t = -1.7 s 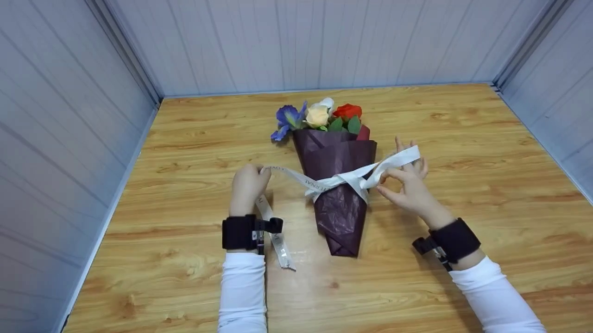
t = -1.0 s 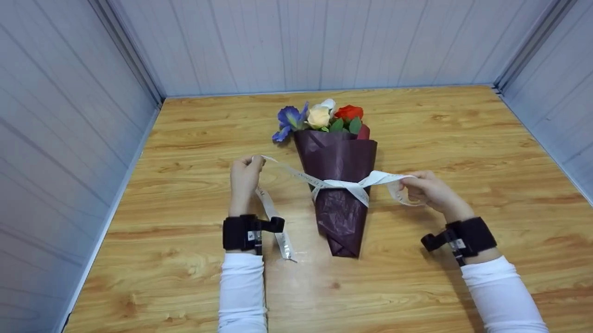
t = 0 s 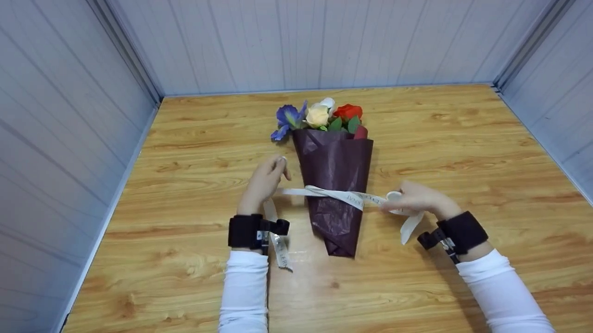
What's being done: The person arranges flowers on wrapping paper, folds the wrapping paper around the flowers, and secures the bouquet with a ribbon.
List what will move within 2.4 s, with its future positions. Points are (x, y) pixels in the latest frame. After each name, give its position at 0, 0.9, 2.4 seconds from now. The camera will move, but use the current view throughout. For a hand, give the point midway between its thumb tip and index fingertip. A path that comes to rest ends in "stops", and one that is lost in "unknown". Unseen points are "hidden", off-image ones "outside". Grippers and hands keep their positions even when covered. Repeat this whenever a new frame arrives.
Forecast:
left hand: (282, 164) (303, 184) unknown
right hand: (389, 205) (386, 179) unknown

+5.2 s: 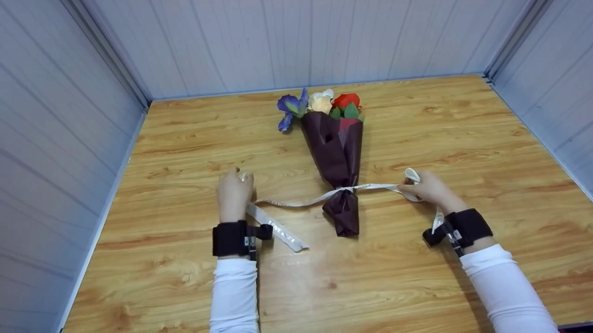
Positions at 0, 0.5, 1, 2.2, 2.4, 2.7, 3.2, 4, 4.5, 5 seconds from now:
left hand: (242, 171) (261, 174) (300, 214) (319, 165) (319, 162) stops
right hand: (398, 186) (402, 177) (401, 175) (396, 181) (388, 188) (409, 195) (408, 186) (434, 133) (386, 131) (337, 155)

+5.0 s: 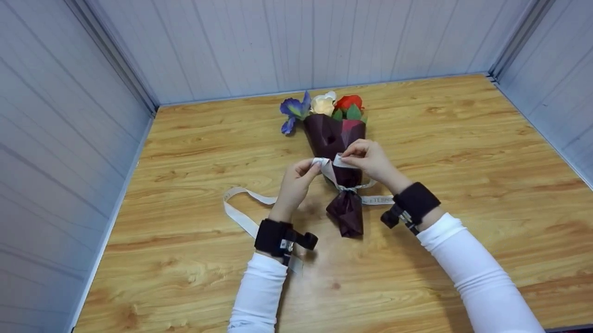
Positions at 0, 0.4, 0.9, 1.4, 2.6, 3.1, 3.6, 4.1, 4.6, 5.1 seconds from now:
left hand: (319, 162) (320, 162) (321, 163) (326, 164) (326, 165) (335, 181) (326, 170) (294, 145) (246, 133) (287, 141)
right hand: (339, 156) (330, 164) (341, 159) (340, 152) (329, 167) (328, 173) (333, 171) (343, 165) (347, 164) (348, 163)

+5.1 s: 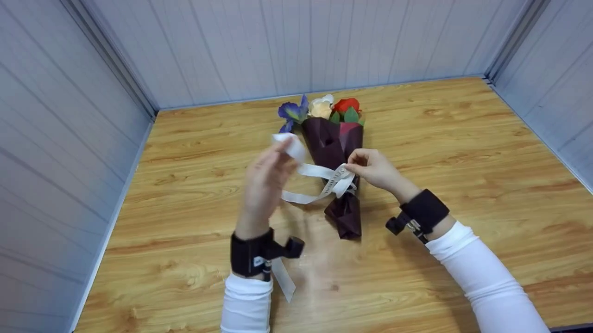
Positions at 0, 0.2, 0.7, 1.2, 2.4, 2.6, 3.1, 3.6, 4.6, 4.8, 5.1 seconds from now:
left hand: (284, 144) (341, 172) (392, 231) (398, 237) (341, 168) stops
right hand: (345, 166) (347, 164) (349, 163) (347, 163) (339, 169) (341, 165) (344, 199) (342, 214) (341, 183) (341, 183) (344, 179)

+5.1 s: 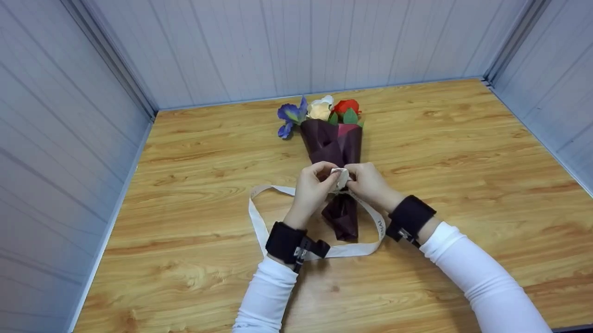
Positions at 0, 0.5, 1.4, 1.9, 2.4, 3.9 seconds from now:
left hand: (337, 170) (334, 169) (326, 167) (323, 166) (320, 165) unknown
right hand: (343, 180) (346, 179) (358, 173) (364, 181) (367, 176) unknown

